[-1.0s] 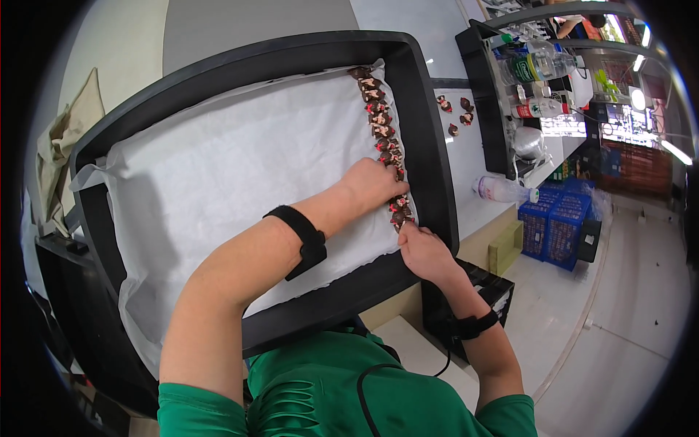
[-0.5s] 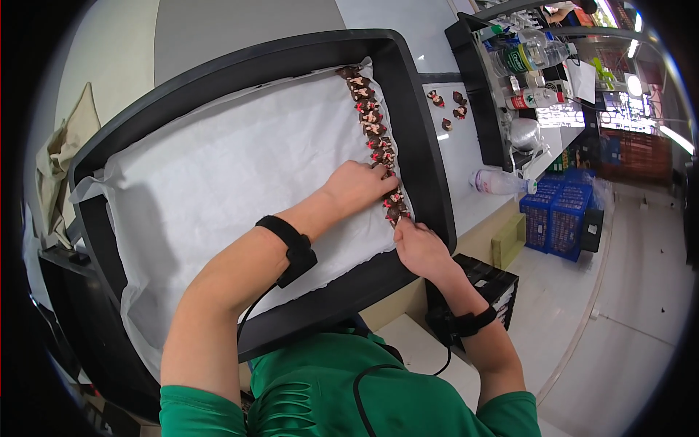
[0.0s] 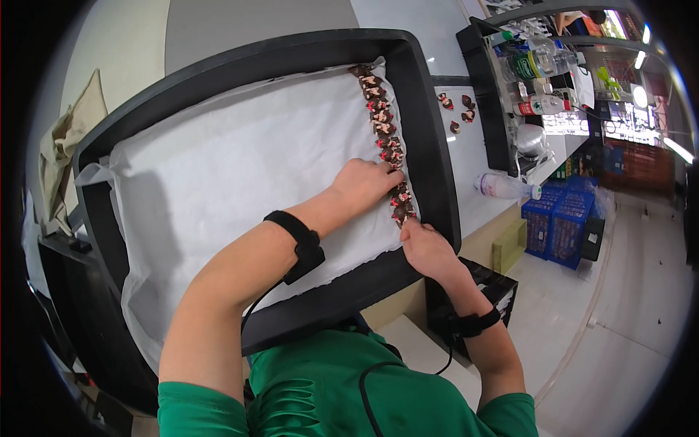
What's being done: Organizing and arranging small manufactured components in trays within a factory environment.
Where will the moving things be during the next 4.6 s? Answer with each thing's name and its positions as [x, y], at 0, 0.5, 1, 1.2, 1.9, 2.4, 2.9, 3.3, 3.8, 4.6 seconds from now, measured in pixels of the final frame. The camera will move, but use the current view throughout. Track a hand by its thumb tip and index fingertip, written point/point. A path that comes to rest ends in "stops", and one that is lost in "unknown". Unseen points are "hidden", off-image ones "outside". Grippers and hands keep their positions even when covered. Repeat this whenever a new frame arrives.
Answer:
empty black plastic tray: [83, 315] [83, 315] [83, 315] [83, 315] [107, 291] [86, 370] hidden hidden hidden hidden
left hand: [384, 190]/[392, 176] [347, 234]/[348, 230] [222, 319]/[213, 300] [175, 391]/[152, 387] [150, 376]/[145, 362] [147, 424]/[143, 412] unknown
right hand: [410, 240]/[408, 236] [426, 232]/[420, 227] [356, 288]/[350, 281] [323, 328]/[311, 319] [283, 382]/[279, 371] [170, 315]/[158, 307] [169, 328]/[155, 318] [162, 337]/[148, 324] [378, 324]/[377, 317] [341, 302]/[337, 304]

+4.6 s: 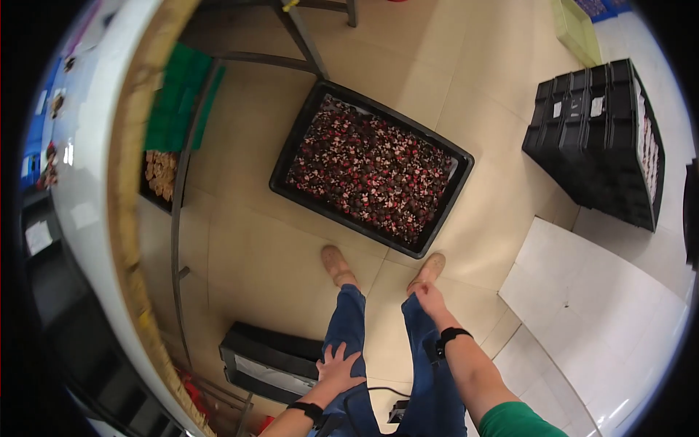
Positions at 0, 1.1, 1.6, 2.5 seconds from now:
black tray full of small red and brown figurines: [371, 169] [375, 164] [365, 178] [359, 184]
left hand: [364, 381]/[358, 355] [281, 160]/[270, 152] [284, 189]/[277, 197] [288, 207]/[280, 208]
right hand: [416, 286]/[419, 286] [461, 181]/[465, 185] [448, 150]/[455, 153] [465, 172]/[470, 174]

